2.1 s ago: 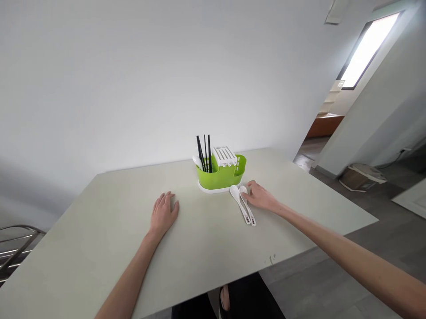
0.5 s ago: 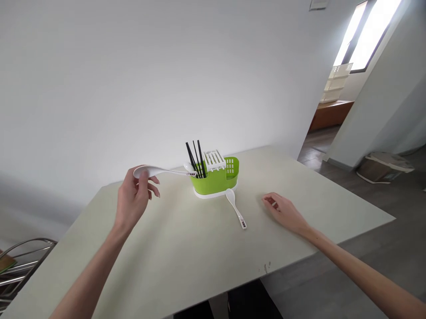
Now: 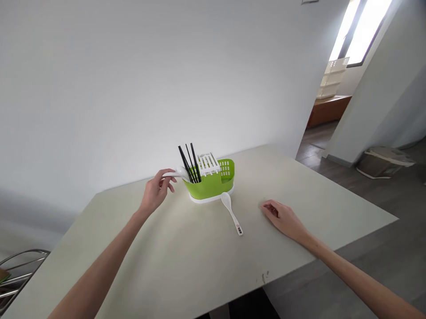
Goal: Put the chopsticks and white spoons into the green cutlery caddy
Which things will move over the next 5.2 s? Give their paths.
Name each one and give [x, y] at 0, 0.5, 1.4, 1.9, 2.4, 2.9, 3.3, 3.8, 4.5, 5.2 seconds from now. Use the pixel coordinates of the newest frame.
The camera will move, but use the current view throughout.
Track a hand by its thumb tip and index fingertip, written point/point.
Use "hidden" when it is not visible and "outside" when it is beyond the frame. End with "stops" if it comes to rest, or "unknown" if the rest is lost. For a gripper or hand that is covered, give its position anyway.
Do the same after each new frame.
green cutlery caddy: [210, 183] [210, 183] [210, 183] [210, 183] [210, 183] [210, 183] [210, 183] [212, 181] [242, 168] [240, 164]
white spoon: [174, 175] [184, 179] hidden hidden hidden hidden hidden hidden hidden hidden
white spoon: [231, 212] [231, 212] [231, 217] [186, 174] [187, 181] [187, 184] [187, 184] [187, 184] [187, 184] hidden
left hand: [172, 176]/[175, 173] [177, 180]/[187, 176] [157, 223]/[161, 224] [156, 224]/[162, 225] [155, 226]/[162, 226] [154, 226]/[161, 227] [154, 226]/[160, 226] [153, 227]/[158, 227] stops
right hand: [264, 207]/[263, 212] [262, 209]/[262, 214] [222, 209]/[227, 210] [183, 168]/[195, 170] [185, 182]/[193, 183] [195, 190]/[190, 178] [223, 188]/[223, 170] [226, 196]/[225, 182] [256, 183]/[259, 167] [258, 207]/[261, 196]

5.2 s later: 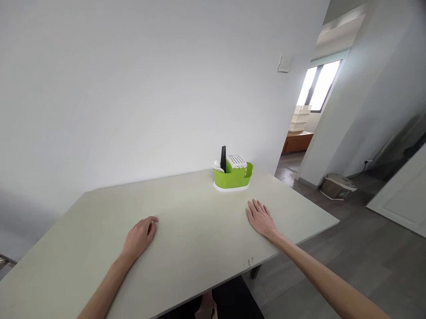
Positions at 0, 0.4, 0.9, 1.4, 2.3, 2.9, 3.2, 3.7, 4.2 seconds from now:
left hand: [153, 224]/[156, 224] [153, 230]/[153, 223] [148, 250]/[146, 233] [144, 262]/[142, 242] [145, 262]/[142, 242] [145, 261]/[142, 242] [145, 260]/[143, 241] [147, 259]/[144, 241] [147, 264]/[145, 243]
right hand: [247, 211]/[249, 203] [247, 216]/[248, 206] [249, 222]/[249, 211] [249, 223]/[249, 211] [250, 223]/[250, 212] [250, 224]/[250, 213] [250, 224]/[249, 213] [247, 206]/[250, 188] [244, 192]/[245, 178]

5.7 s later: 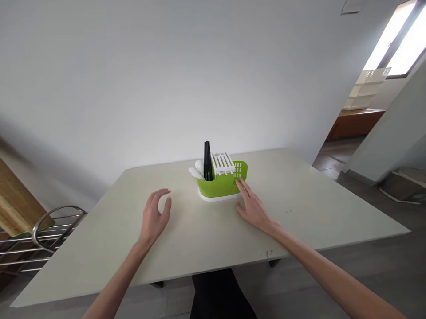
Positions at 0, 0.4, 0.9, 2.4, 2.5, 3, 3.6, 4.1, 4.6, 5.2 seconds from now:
bunch of black chopsticks: [208, 161] [208, 161] [208, 160] [127, 227] [127, 226] [133, 225] [146, 206] [141, 210] [128, 225] [128, 225]
bunch of white spoons: [198, 170] [198, 170] [198, 170] [198, 170] [198, 170] [198, 170] [198, 170] [198, 170] [198, 170] [205, 165]
left hand: [168, 204]/[169, 197] [203, 144]/[196, 141] [213, 141]/[213, 148] [140, 190]/[136, 195] [142, 190]/[137, 195] [149, 192]/[148, 194] [160, 217]/[148, 206] [138, 226]/[140, 214] [203, 178]/[187, 163] [209, 166]/[205, 160]
right hand: [238, 202]/[235, 180] [255, 197]/[257, 178] [256, 196]/[254, 184] [259, 201]/[258, 191] [258, 201]/[258, 191] [259, 201]/[258, 191] [259, 201]/[258, 192] [258, 202]/[257, 194] [256, 202]/[254, 194] [256, 200]/[252, 193]

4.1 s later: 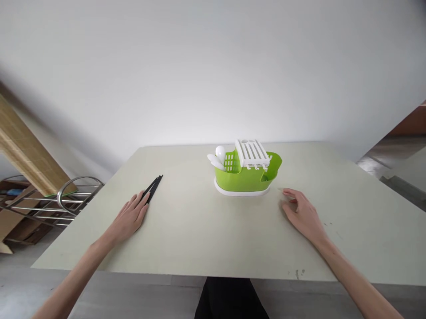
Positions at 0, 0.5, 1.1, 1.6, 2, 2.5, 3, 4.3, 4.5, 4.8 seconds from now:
bunch of black chopsticks: [149, 192] [132, 210] stops
bunch of white spoons: [218, 159] [218, 159] [223, 150] [222, 149] [190, 138] [160, 200] [167, 202] [169, 197] stops
left hand: [146, 208]/[148, 195] [223, 166]/[204, 146] [229, 152]/[225, 144] [228, 145]/[223, 141] [180, 119]/[179, 125] [169, 179]/[158, 184] [175, 178]/[173, 184] [168, 222]/[160, 218] unknown
right hand: [284, 202]/[284, 192] [282, 201]/[279, 191] [282, 200]/[278, 190] [283, 200]/[278, 191] [283, 201]/[278, 192] [283, 203]/[279, 194] [282, 202]/[279, 195] [287, 205]/[281, 196] [292, 211]/[284, 201] [288, 208]/[284, 188]

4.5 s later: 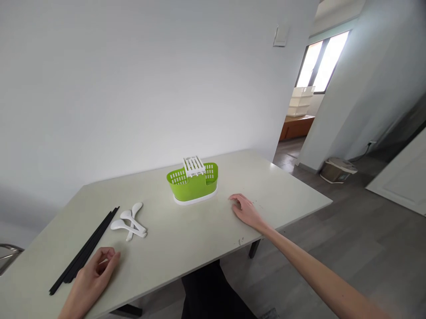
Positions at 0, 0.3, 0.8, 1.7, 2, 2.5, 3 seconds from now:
green cutlery caddy: [193, 184] [193, 184] [194, 187] [143, 185] [131, 188] [124, 193] [124, 193]
right hand: [236, 206]/[230, 200] [231, 204]/[226, 191] [212, 197]/[208, 183] [155, 194]/[156, 182] [145, 198]/[144, 185] [152, 210]/[144, 194] [206, 209]/[206, 199]

